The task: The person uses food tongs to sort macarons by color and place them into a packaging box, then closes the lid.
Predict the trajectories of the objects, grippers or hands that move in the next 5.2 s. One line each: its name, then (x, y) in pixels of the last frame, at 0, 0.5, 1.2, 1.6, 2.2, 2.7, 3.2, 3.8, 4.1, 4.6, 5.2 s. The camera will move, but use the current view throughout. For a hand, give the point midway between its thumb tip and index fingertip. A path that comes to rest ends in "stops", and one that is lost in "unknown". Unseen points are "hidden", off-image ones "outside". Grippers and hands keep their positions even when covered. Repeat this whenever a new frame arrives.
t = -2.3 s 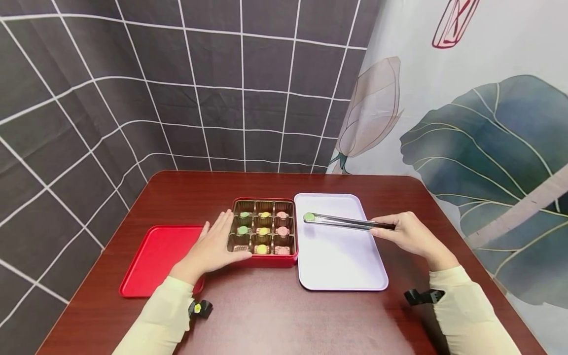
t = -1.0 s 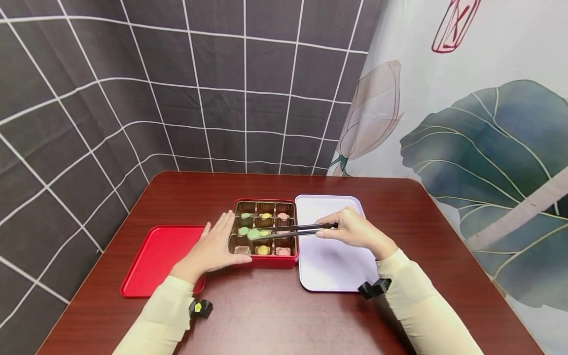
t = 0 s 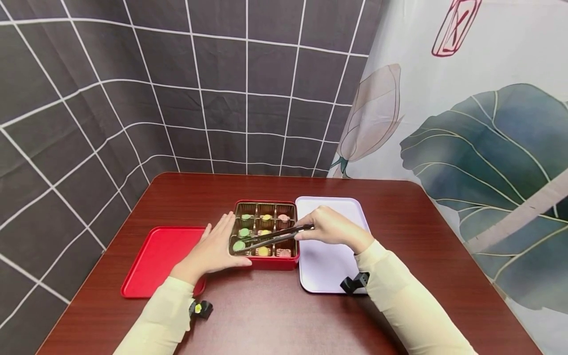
metal food tongs: (275, 237) (270, 235) (265, 234) (265, 235) (273, 231) (320, 213) (381, 209) (410, 223) (414, 228) (415, 231) (412, 232)
right hand: (298, 237) (292, 236) (286, 237) (287, 236) (297, 230) (349, 219) (403, 223) (432, 236) (435, 241) (435, 244) (430, 250)

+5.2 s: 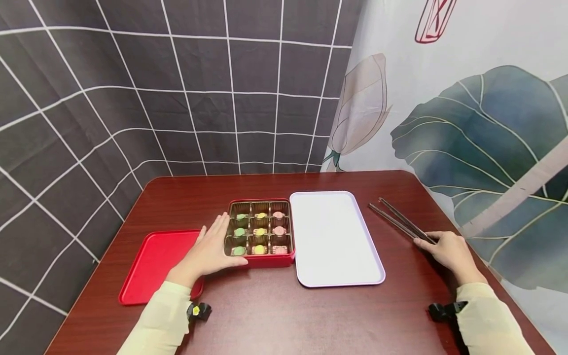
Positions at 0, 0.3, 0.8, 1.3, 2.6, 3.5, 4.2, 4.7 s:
right hand: (425, 239) (423, 239) (422, 238) (423, 237) (310, 226) (195, 265) (190, 270) (193, 272)

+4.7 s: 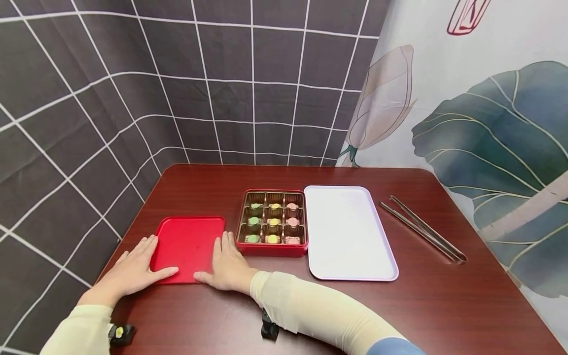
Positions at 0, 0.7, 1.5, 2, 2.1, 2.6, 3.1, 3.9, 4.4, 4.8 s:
red square box lid: (186, 249) (187, 240) (218, 213) (241, 209) (245, 209) (261, 199) (268, 197) (282, 204) (277, 211) (275, 213)
left hand: (168, 255) (166, 245) (194, 224) (216, 223) (220, 222) (230, 212) (234, 199) (247, 185) (252, 191) (250, 197)
right hand: (208, 258) (210, 246) (248, 212) (272, 204) (277, 203) (298, 193) (301, 197) (316, 169) (307, 185) (303, 189)

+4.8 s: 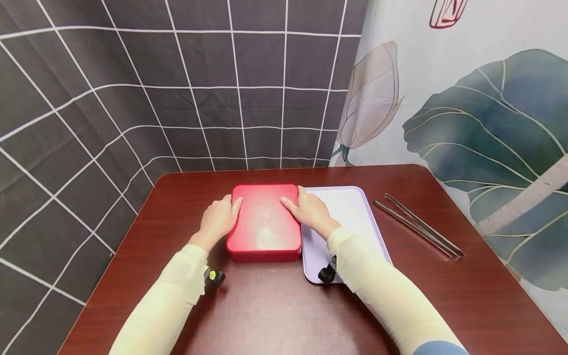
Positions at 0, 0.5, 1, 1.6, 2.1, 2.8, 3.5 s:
red square box lid: (264, 218) (265, 220) (265, 224) (267, 229) (267, 230) (270, 233) hidden
left hand: (240, 203) (241, 205) (244, 207) (249, 206) (247, 211) (244, 229) unknown
right hand: (294, 192) (292, 196) (290, 196) (279, 201) (273, 204) (271, 211) unknown

